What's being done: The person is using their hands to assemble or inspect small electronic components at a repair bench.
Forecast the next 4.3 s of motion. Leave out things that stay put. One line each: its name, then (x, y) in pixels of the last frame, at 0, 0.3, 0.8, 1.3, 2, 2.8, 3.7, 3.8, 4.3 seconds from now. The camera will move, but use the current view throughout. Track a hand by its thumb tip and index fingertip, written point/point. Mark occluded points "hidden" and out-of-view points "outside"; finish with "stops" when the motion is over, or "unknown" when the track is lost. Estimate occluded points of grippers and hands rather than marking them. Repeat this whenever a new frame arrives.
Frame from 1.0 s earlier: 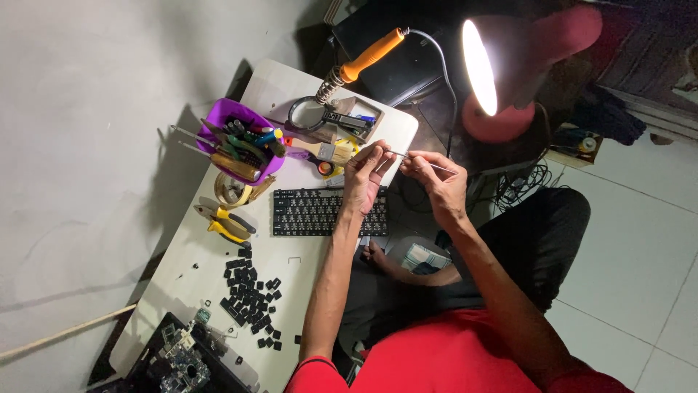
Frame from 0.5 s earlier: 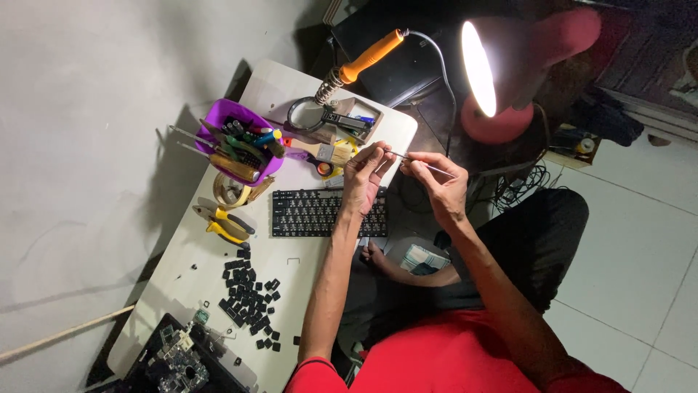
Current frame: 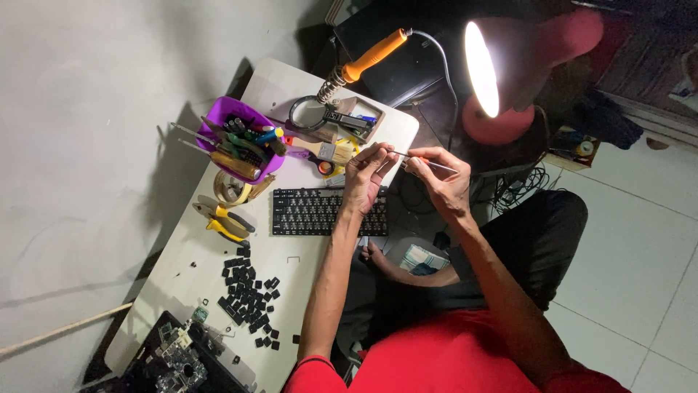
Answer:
thin metal tweezers: (424, 162) (426, 156) (429, 146) (432, 143) (427, 144) (431, 139) (416, 167) stops
left hand: (383, 153)/(384, 143) (385, 154)/(385, 143) (389, 155)/(393, 147) (395, 156)/(396, 148) (392, 160)/(392, 154) (392, 157)/(396, 154) (387, 152)/(391, 150) (387, 152)/(391, 151) (372, 152)/(374, 146)
right hand: (410, 160)/(410, 150) (410, 154)/(408, 148) (418, 144)/(414, 140) (421, 138)/(414, 138) (412, 143)/(405, 142) (421, 136)/(409, 136) (392, 156)/(397, 151) (395, 154)/(398, 152) (399, 156)/(400, 155)

